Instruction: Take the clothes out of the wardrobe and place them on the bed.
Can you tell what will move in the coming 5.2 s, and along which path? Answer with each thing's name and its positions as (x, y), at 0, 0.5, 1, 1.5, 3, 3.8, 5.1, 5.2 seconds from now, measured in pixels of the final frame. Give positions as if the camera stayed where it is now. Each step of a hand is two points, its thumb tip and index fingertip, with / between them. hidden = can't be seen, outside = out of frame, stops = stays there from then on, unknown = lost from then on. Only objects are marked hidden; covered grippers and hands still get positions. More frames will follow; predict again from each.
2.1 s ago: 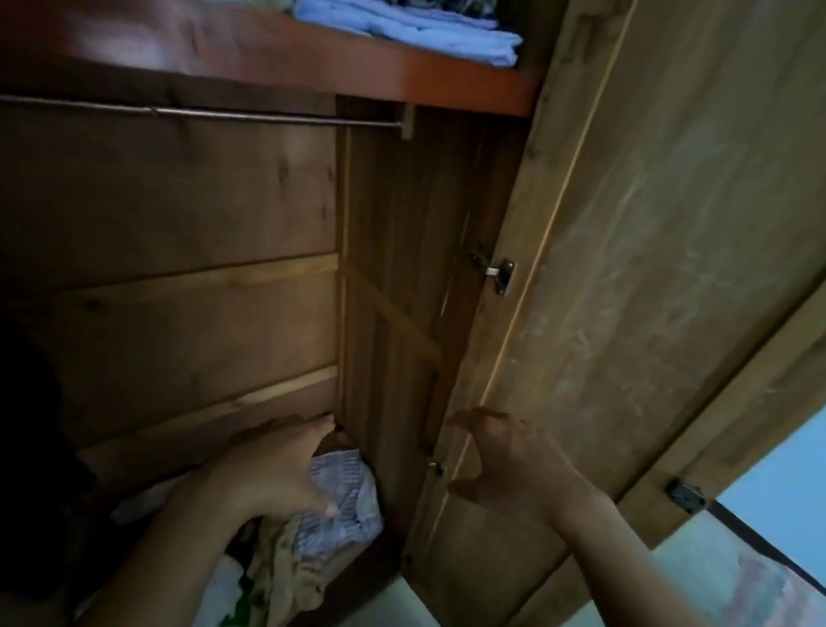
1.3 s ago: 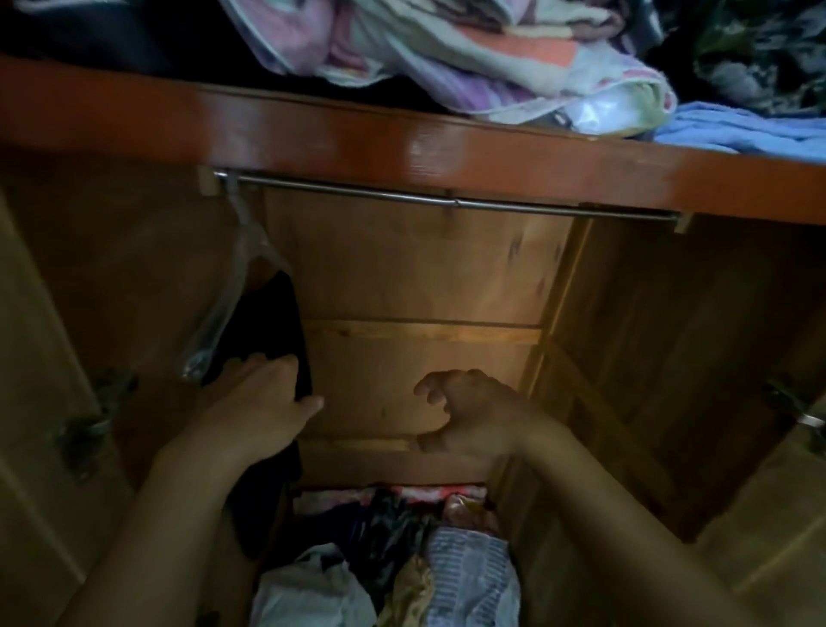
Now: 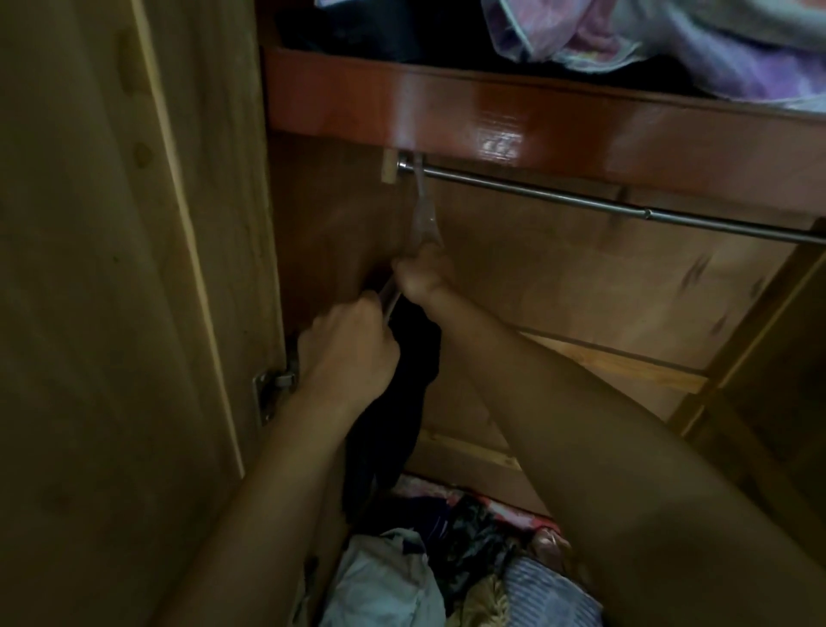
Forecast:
black trousers on clear plastic hanger: (394, 388) (454, 408) (549, 524) outside hidden hidden hidden hidden
left hand: (380, 313)/(380, 316) (422, 320)/(429, 320) (540, 392)/(529, 335) (744, 520)/(737, 478) unknown
right hand: (402, 264)/(414, 251) (487, 291)/(484, 297) (662, 405)/(650, 389) outside unknown

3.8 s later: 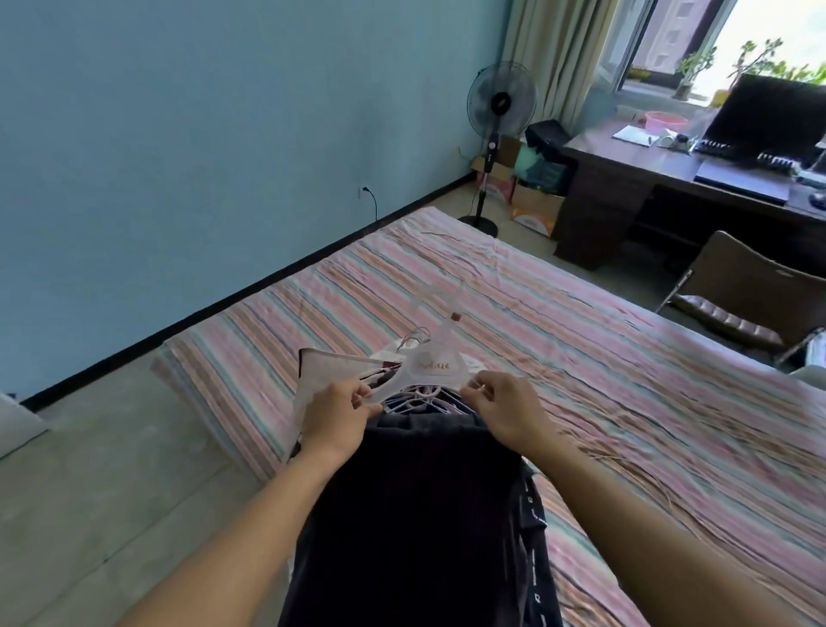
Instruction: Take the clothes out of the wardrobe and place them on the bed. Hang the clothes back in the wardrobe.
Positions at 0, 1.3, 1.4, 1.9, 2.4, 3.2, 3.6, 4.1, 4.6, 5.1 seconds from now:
black trousers on clear plastic hanger: (413, 517) (419, 481) (404, 484) stops
left hand: (380, 403)/(372, 397) (407, 425)/(390, 374) (406, 426)/(389, 376) (364, 426)/(357, 374) outside/(43, 513) unknown
right hand: (461, 386)/(469, 400) (420, 409)/(428, 371) (421, 408)/(427, 371) (374, 411)/(385, 395) (178, 571)/(195, 456) unknown

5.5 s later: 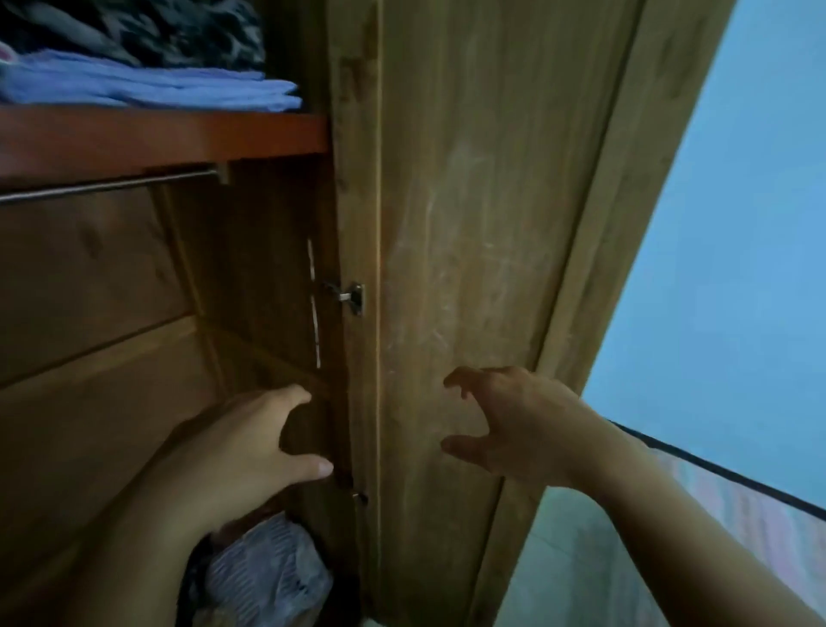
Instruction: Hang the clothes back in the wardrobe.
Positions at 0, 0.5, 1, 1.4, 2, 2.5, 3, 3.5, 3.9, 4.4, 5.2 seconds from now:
black trousers on clear plastic hanger: outside outside outside outside outside outside outside outside outside outside (476, 495)
left hand: (336, 458)/(315, 376) (575, 482)/(563, 402) outside outside outside outside outside outside outside outside (437, 344)/(435, 351)
right hand: (432, 435)/(433, 368) (685, 504)/(695, 432) outside outside outside outside outside outside outside outside (612, 368)/(609, 393)

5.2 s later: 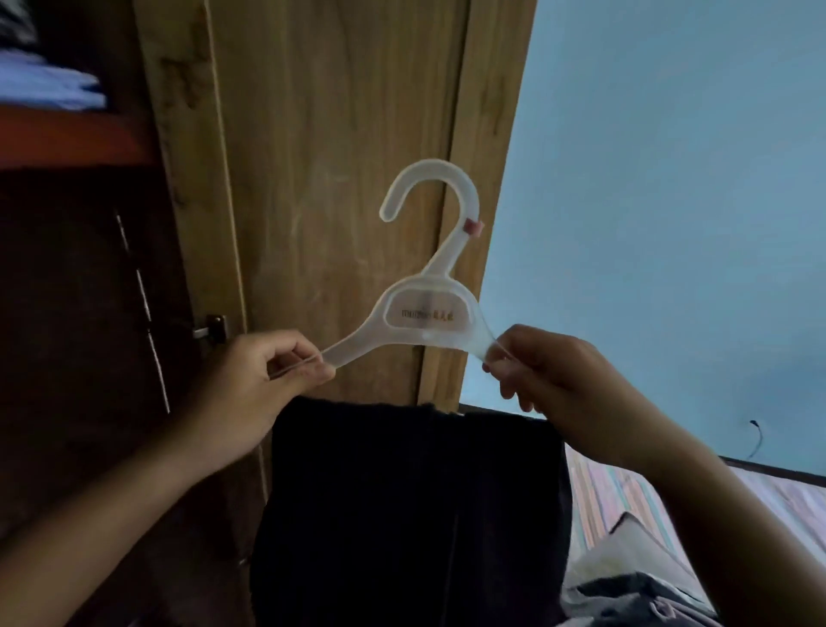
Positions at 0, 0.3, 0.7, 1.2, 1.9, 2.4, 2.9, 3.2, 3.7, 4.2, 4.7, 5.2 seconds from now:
black trousers on clear plastic hanger: (416, 504) (287, 505) (211, 488) (107, 484) (30, 437) (32, 445) (24, 426) (27, 419) stops
left hand: (339, 365)/(335, 373) (205, 367)/(213, 361) (94, 379)/(105, 372) outside outside outside (4, 378)/outside (88, 431)/(53, 373) (239, 493)/(234, 424) (395, 548)/(402, 479) (605, 593)/(601, 525) (743, 599)/(743, 588)
right hand: (495, 358)/(497, 379) (356, 364)/(368, 384) (227, 346)/(243, 369) (68, 342)/(88, 367) outside/(11, 280) outside/(29, 292) (59, 355)/(64, 321) (158, 410)/(145, 383) (340, 470)/(337, 419) (502, 538)/(506, 485) outside/(717, 613) outside

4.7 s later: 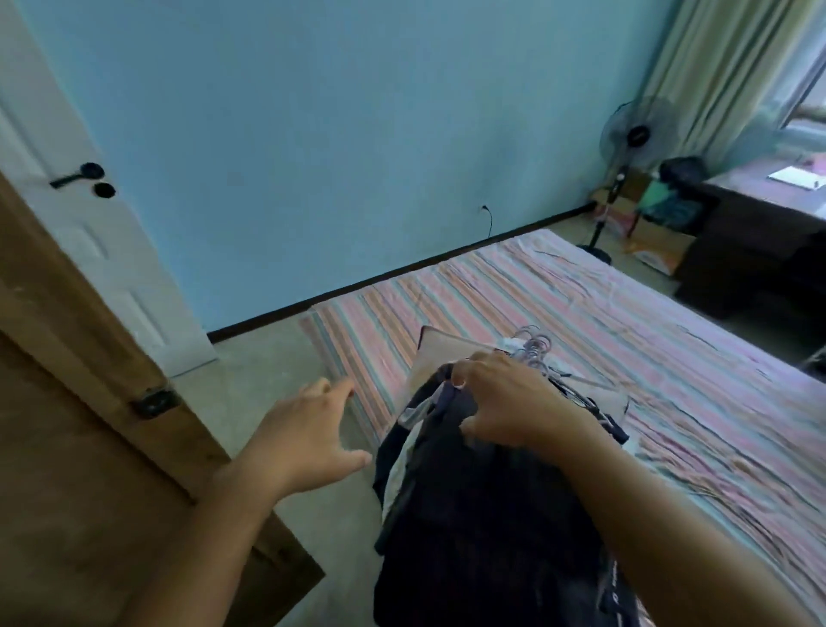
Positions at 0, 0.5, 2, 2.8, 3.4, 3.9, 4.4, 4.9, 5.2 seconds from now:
dark gray trousers on pink hanger: (490, 524) (490, 524) (493, 496) (490, 491) (387, 483) (253, 526) outside outside outside
left hand: (381, 447)/(363, 384) (489, 355)/(486, 348) (484, 355)/(488, 356) (441, 359)/(433, 363) (271, 392)/(269, 384) outside outside unknown
right hand: (470, 416)/(465, 393) (563, 368)/(566, 354) (590, 369)/(587, 367) (568, 349)/(577, 362) (451, 335)/(451, 345) (218, 332)/(220, 343) outside unknown

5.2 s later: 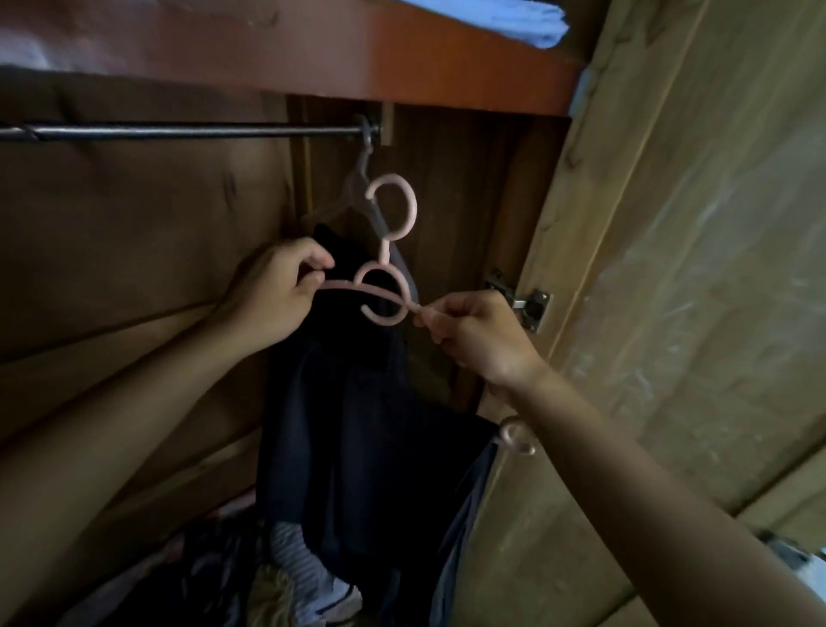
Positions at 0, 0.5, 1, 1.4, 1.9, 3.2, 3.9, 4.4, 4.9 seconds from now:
dark gray trousers on pink hanger: (368, 472) (347, 369) (340, 346) (340, 352) (361, 357) (423, 388) hidden hidden hidden
left hand: (321, 269)/(335, 263) (263, 230)/(260, 164) (258, 218)/(258, 141) (260, 218)/(261, 137) (327, 249)/(315, 196) (666, 513)/(664, 454) outside outside outside
right hand: (426, 308)/(421, 328) (378, 233)/(368, 241) (357, 200)/(355, 205) (346, 210)/(355, 222) (368, 237)/(372, 257) (794, 607)/(777, 561) outside unknown

